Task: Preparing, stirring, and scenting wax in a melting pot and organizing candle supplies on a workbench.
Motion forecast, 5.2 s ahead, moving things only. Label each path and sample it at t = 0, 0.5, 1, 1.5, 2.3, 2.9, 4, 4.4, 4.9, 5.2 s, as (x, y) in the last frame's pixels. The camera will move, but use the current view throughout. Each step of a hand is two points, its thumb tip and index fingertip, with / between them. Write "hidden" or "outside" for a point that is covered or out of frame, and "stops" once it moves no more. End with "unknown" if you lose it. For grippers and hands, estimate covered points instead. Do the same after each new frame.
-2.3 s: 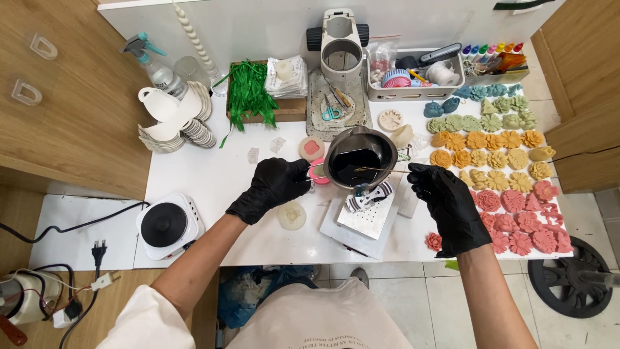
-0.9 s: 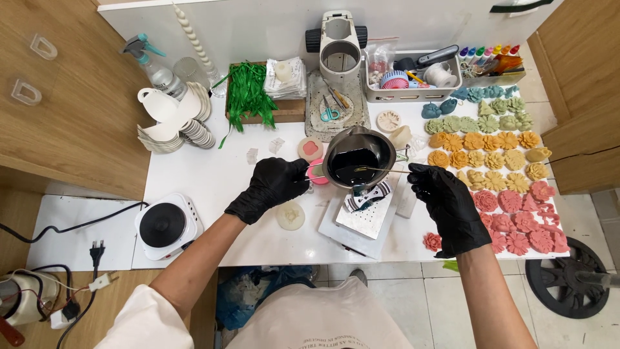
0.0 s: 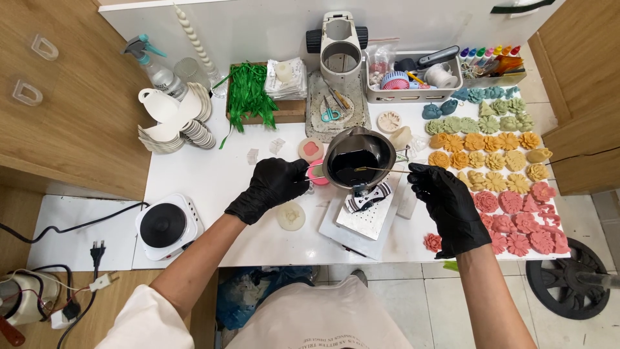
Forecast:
steel melting pot: (359, 159) (359, 159) (358, 159) (358, 160) (359, 160) (358, 160) (345, 147) (337, 146) (346, 152) (353, 154)
long gold spoon: (384, 170) (383, 169) (384, 169) (385, 169) (385, 169) (385, 169) (384, 151) (379, 149) (382, 169) (384, 170)
left hand: (304, 182)/(304, 172) (304, 182)/(304, 172) (303, 182)/(303, 172) (303, 182)/(303, 172) (304, 182)/(304, 172) (303, 182)/(303, 173) (303, 181)/(293, 181) (295, 184)/(284, 186) (301, 188)/(291, 187) (305, 188)/(298, 183)
right hand: (435, 172)/(416, 168) (435, 170)/(415, 168) (436, 170)/(416, 167) (437, 170)/(417, 168) (437, 170)/(417, 167) (437, 171)/(417, 167) (433, 151)/(412, 149) (430, 146)/(408, 144) (426, 163)/(409, 162) (425, 165)/(408, 164)

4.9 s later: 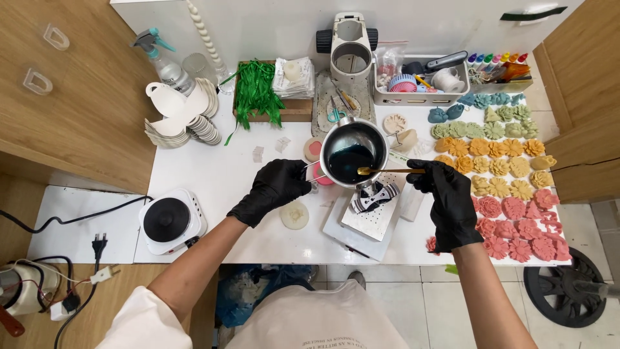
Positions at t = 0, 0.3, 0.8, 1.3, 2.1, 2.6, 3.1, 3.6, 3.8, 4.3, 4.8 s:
steel melting pot: (354, 152) (360, 155) (362, 158) (364, 159) (365, 160) (366, 162) (366, 161) (366, 162) (366, 162) (364, 151) (377, 149)
long gold spoon: (389, 171) (391, 172) (393, 170) (394, 172) (395, 172) (395, 172) (395, 171) (396, 172) (396, 172) (399, 164) (406, 161)
left hand: (308, 187)/(298, 185) (312, 186)/(305, 181) (311, 186)/(306, 179) (311, 186)/(307, 177) (312, 187)/(309, 178) (313, 186)/(310, 178) (313, 187)/(310, 178) (313, 187)/(312, 176) (313, 187)/(312, 176) (316, 178)/(308, 174) (324, 176)/(319, 172)
right hand: (434, 166)/(417, 164) (433, 168)/(415, 166) (437, 170)/(419, 167) (436, 170)/(420, 168) (440, 171)/(421, 169) (440, 171)/(423, 168) (440, 171)/(423, 169) (440, 171)/(422, 169) (441, 171)/(423, 169) (445, 164)/(427, 161) (452, 162)/(433, 160)

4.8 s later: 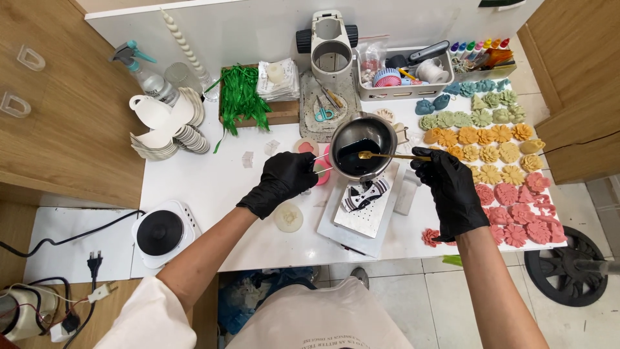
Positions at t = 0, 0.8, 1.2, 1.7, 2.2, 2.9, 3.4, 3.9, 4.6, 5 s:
steel melting pot: (363, 146) (367, 149) (368, 150) (369, 150) (369, 151) (370, 151) (369, 152) (362, 147) (340, 152) (346, 154)
long gold spoon: (393, 156) (397, 158) (398, 157) (397, 156) (397, 157) (398, 157) (398, 158) (397, 155) (384, 165) (384, 167)
left hand: (313, 177)/(307, 173) (318, 175)/(311, 172) (319, 175)/(310, 172) (318, 176)/(312, 171) (319, 176)/(312, 171) (318, 175)/(313, 170) (318, 175)/(311, 170) (315, 178)/(307, 175) (299, 189)/(286, 187) (296, 187)/(291, 181)
right hand: (438, 154)/(420, 152) (441, 155)/(422, 154) (441, 154)/(424, 153) (442, 155)/(423, 153) (442, 154)/(424, 153) (441, 154)/(424, 153) (442, 155)/(424, 154) (442, 153)/(423, 151) (428, 162)/(408, 160) (427, 164)/(409, 161)

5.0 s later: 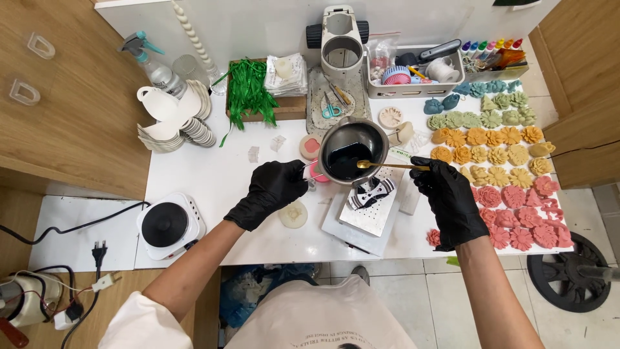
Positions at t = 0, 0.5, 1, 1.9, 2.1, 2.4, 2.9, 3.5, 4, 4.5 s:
steel melting pot: (354, 151) (356, 154) (358, 155) (362, 158) (361, 158) (361, 157) (361, 158) (354, 151) (348, 150) (299, 151)
long gold spoon: (392, 166) (393, 166) (393, 164) (394, 164) (393, 164) (393, 164) (394, 164) (396, 161) (394, 153) (335, 137)
left hand: (303, 183)/(298, 177) (304, 184)/(300, 178) (307, 185)/(302, 177) (309, 186)/(304, 178) (308, 186)/(304, 179) (308, 186)/(304, 178) (308, 186)/(304, 178) (307, 184)/(300, 181) (307, 184)/(296, 184) (261, 198)/(253, 202)
right hand: (436, 164)/(417, 161) (437, 164)/(418, 162) (437, 162)/(417, 160) (439, 161)/(418, 160) (438, 161)/(418, 159) (438, 162)/(418, 160) (438, 162)/(419, 160) (442, 159)/(421, 156) (439, 150)/(419, 149) (380, 122)/(361, 126)

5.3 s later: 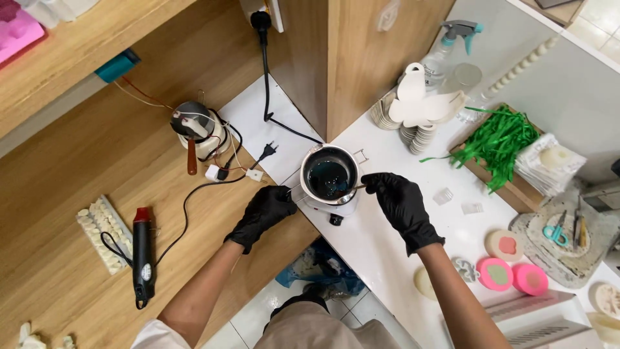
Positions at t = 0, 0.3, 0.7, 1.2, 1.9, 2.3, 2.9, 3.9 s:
long gold spoon: (353, 189) (349, 181) (345, 174) (340, 175) stops
left hand: (296, 206)/(287, 205) (298, 204)/(289, 203) (297, 202)/(289, 184) (297, 205)/(287, 172) (416, 240)/(421, 224) outside/(520, 331) outside outside
right hand: (380, 186)/(368, 177) (363, 180)/(354, 170) (368, 176)/(362, 168) (377, 186)/(385, 171) outside/(507, 324) outside outside outside

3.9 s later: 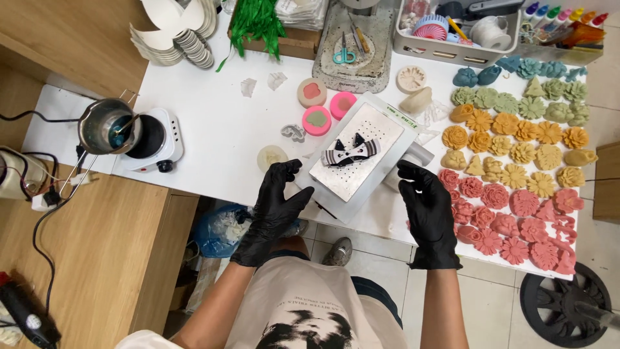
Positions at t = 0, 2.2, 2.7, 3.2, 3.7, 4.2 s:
small clear plastic mold: (248, 87) (255, 94) (243, 123) (234, 109) (239, 89) (267, 118)
left hand: (310, 191)/(299, 164) (259, 99)/(252, 91) (249, 133)/(246, 113) (238, 119)/(235, 99) (247, 104)/(235, 75) (278, 133)/(265, 113)
right hand: (402, 185)/(402, 166) (526, 259)/(531, 242) unknown

